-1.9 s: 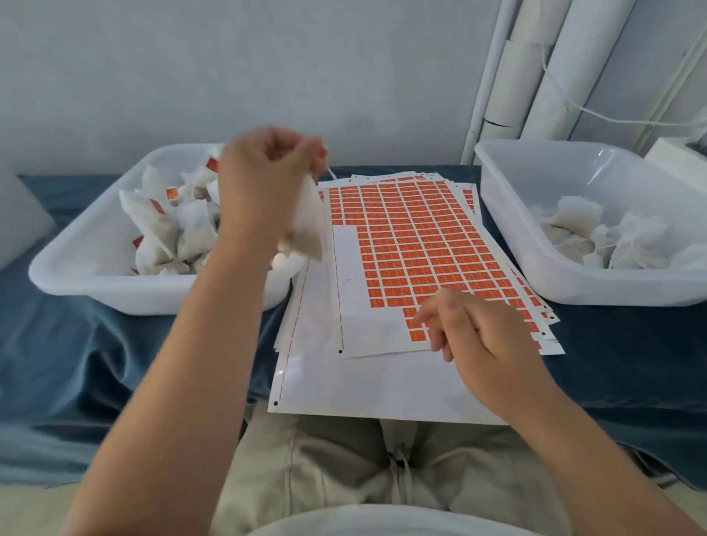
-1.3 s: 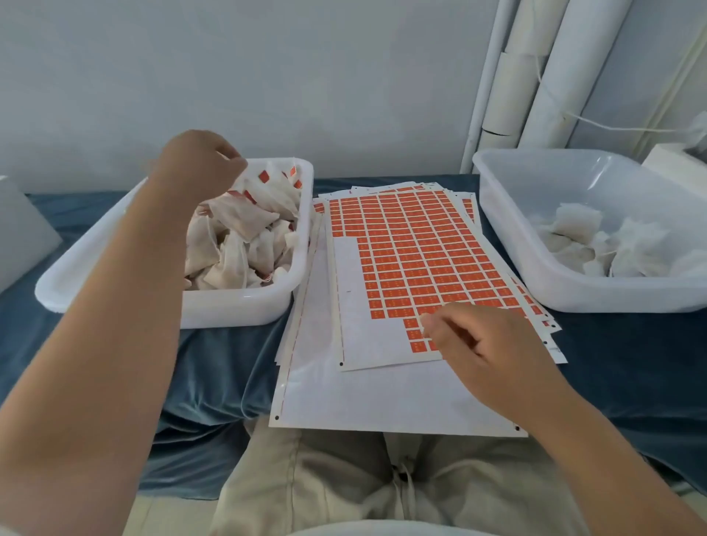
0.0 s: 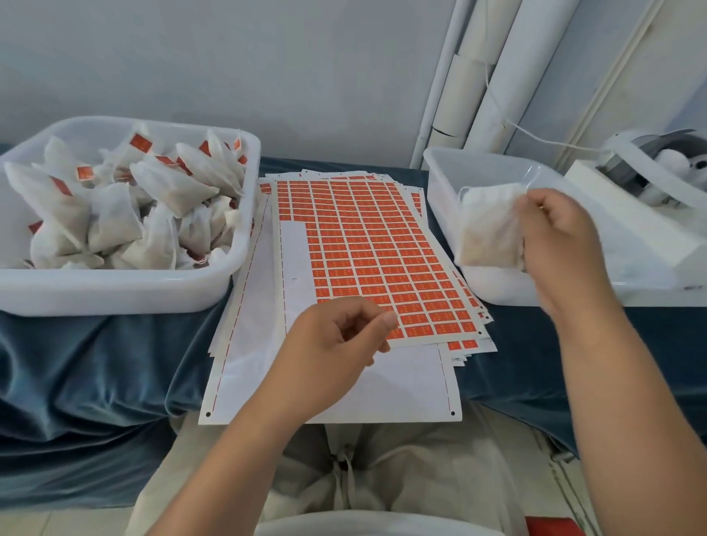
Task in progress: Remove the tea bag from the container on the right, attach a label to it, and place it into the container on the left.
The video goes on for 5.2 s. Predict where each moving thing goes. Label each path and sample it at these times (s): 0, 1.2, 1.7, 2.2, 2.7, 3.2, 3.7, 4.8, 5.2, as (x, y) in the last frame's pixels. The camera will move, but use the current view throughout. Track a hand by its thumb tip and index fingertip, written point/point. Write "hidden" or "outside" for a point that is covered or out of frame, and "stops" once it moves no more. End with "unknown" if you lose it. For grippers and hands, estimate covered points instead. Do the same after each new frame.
white tea bag: (489, 227) (358, 316) (348, 352) (365, 347) (417, 348) (413, 358) (478, 317) hidden hidden
sheet of orange labels: (359, 256) (359, 256) (359, 256) (359, 256) (359, 256) (368, 260) (367, 269) (375, 269) (370, 271)
left hand: (390, 312)/(393, 332) (365, 294)/(373, 285) (367, 291)/(373, 332) (354, 291)/(378, 320) (292, 266)/(288, 274) (345, 312)/(339, 302) (351, 314)/(346, 290) (355, 319)/(355, 324) (330, 314)/(325, 333)
right hand: (527, 193)/(508, 205) (403, 281)/(391, 300) (416, 295)/(449, 316) (423, 268)/(421, 288) (433, 271)/(432, 285) (421, 267)/(419, 280) (509, 235)/(497, 253) (359, 322)/(363, 325) (401, 285)/(395, 295)

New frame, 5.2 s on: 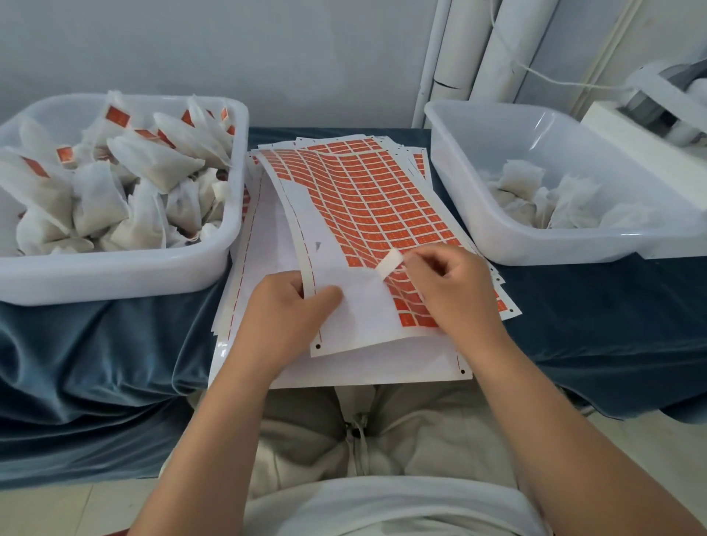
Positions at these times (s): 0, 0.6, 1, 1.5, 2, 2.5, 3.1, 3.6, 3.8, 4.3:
white tea bag: hidden (401, 325) (401, 324) (370, 347) (358, 365) (325, 378) (346, 334) (373, 320) (380, 338) (383, 334)
small orange label: (389, 263) (385, 246) (336, 244) (385, 287) (395, 315) (391, 299) (367, 255) (362, 272) (368, 268) (366, 263)
left hand: (331, 285)/(327, 306) (371, 249)/(395, 261) (327, 236)/(335, 241) (381, 280)/(399, 289) (373, 305)/(378, 332) (375, 291)/(377, 331) (345, 254)/(364, 281) (343, 263)/(361, 281) (344, 265)/(364, 278) (330, 255)/(363, 270)
right hand: (403, 250)/(398, 262) (413, 239)/(399, 259) (400, 236)/(400, 201) (392, 265)/(389, 210) (392, 266)/(376, 222) (393, 258)/(377, 225) (332, 305)/(332, 280) (359, 285)/(343, 289) (354, 276)/(340, 288) (369, 268)/(351, 286)

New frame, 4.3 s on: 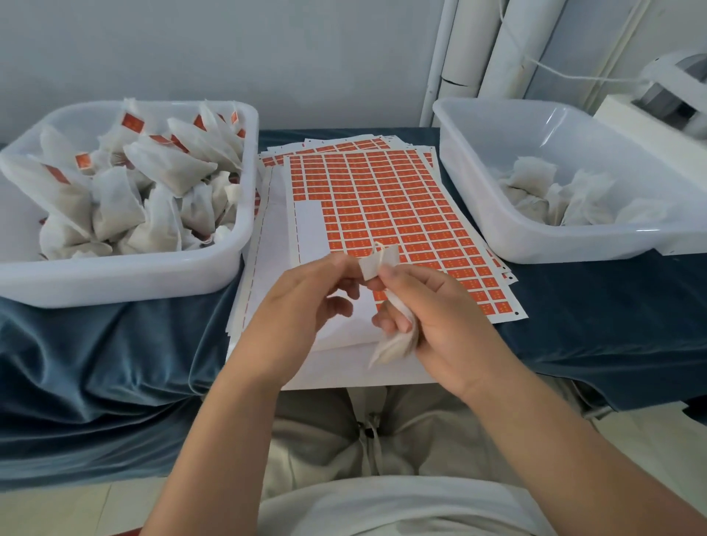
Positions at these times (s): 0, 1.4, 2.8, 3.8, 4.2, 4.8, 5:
white tea bag: (397, 334) (365, 325) hidden hidden hidden hidden hidden
white tea bag: hidden hidden hidden (583, 205) (590, 194) (433, 242) (394, 295)
left hand: (342, 256)/(375, 270) (374, 272)/(387, 262) (181, 118)/(175, 139) (362, 280)/(365, 292) (354, 278)/(360, 287) (395, 271)/(385, 243) (394, 263)/(402, 263)
right hand: (381, 267)/(363, 286) (384, 263)/(379, 266) (381, 293)/(364, 319) (578, 178)/(587, 193) (603, 181)/(622, 147) (453, 213)/(445, 159) (408, 265)/(400, 211)

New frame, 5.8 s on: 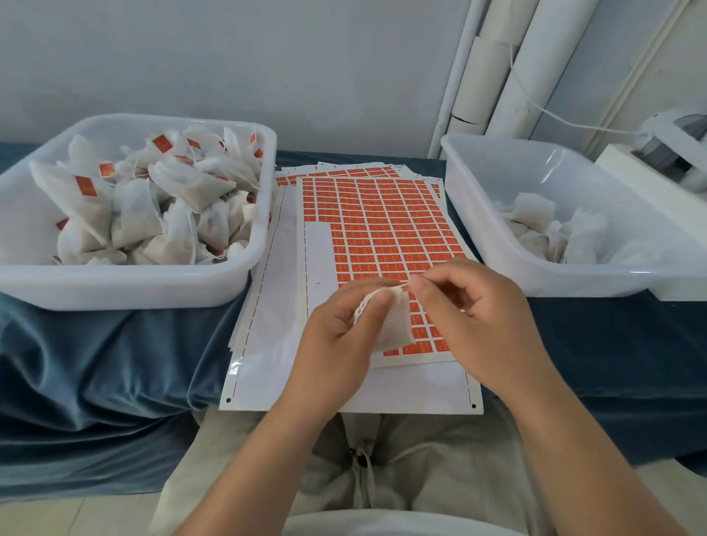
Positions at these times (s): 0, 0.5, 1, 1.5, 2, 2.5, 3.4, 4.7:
white tea bag: (389, 319) (372, 349) (454, 331) (437, 342) (439, 345) (438, 344) (437, 342) (389, 371)
sheet of orange labels: (382, 257) (382, 257) (382, 257) (382, 257) (392, 265) (398, 270) (392, 265) (392, 265)
small orange label: hidden hidden hidden hidden hidden hidden (424, 262) (387, 309)
left hand: (388, 287)/(407, 287) (382, 291)/(399, 323) (316, 277)/(300, 243) (302, 260)/(315, 279) (340, 279)/(337, 280) (365, 311)/(370, 275) (379, 294)/(367, 278) (389, 299)/(419, 297)
right hand: (413, 277)/(410, 292) (449, 259)/(460, 291) (489, 238)/(465, 270) (443, 259)/(426, 274) (439, 263)/(425, 277) (378, 295)/(370, 293) (448, 253)/(434, 254) (412, 284)/(417, 238)

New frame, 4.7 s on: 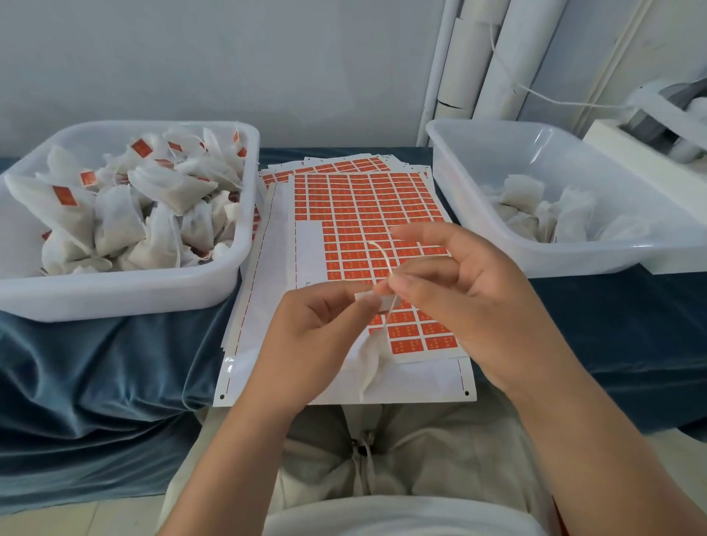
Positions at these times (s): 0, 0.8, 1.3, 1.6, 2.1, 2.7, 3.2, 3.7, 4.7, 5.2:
white tea bag: (371, 359) (343, 375) (347, 386) (343, 389) (334, 382) (338, 352) (353, 366) (339, 350) hidden hidden
small orange label: (370, 298) (387, 308) (369, 302) (366, 305) (377, 314) (366, 281) (370, 283) (366, 275) hidden hidden
left hand: (373, 288)/(401, 284) (380, 287)/(399, 329) (368, 291)/(377, 310) (368, 301)/(381, 307) (381, 305)/(375, 321) (357, 282)/(370, 284) (361, 285)/(375, 292) (358, 264)/(363, 276) (209, 119)/(220, 118) (387, 298)/(380, 274)
right hand: (392, 272)/(394, 226) (392, 263)/(397, 226) (395, 260)/(400, 223) (391, 263)/(391, 230) (389, 266)/(386, 236) (357, 279)/(358, 293) (372, 290)/(374, 319) (376, 282)/(374, 323) (352, 323)/(366, 343) (433, 233)/(433, 224)

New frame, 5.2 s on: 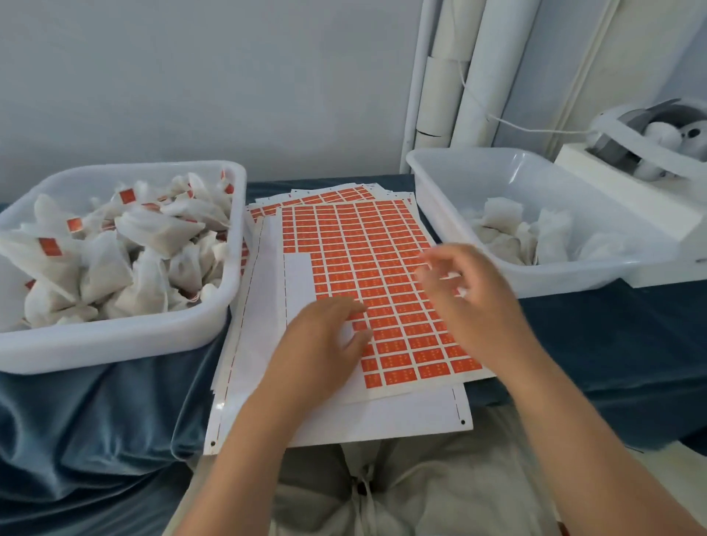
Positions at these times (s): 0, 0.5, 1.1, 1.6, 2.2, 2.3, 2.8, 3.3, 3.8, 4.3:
white tea bag: hidden hidden (536, 230) (481, 227) (365, 312) (352, 315) (346, 326) (351, 358) (356, 379) (422, 338)
left hand: (377, 329)/(370, 305) (361, 338)/(355, 320) (363, 341)/(358, 334) (368, 346)/(358, 330) (399, 318)/(395, 288) (359, 306)/(384, 300) (338, 300)/(358, 304) (352, 311)/(369, 333) (375, 330)/(383, 350) (275, 288)/(269, 284)
right hand: (417, 265)/(417, 255) (520, 235)/(538, 237) (562, 206)/(550, 180) (520, 195)/(502, 173) (382, 298)/(365, 271) (379, 298)/(355, 277) (385, 296)/(380, 314) (407, 294)/(442, 315) (418, 270)/(406, 278) (435, 260)/(424, 285)

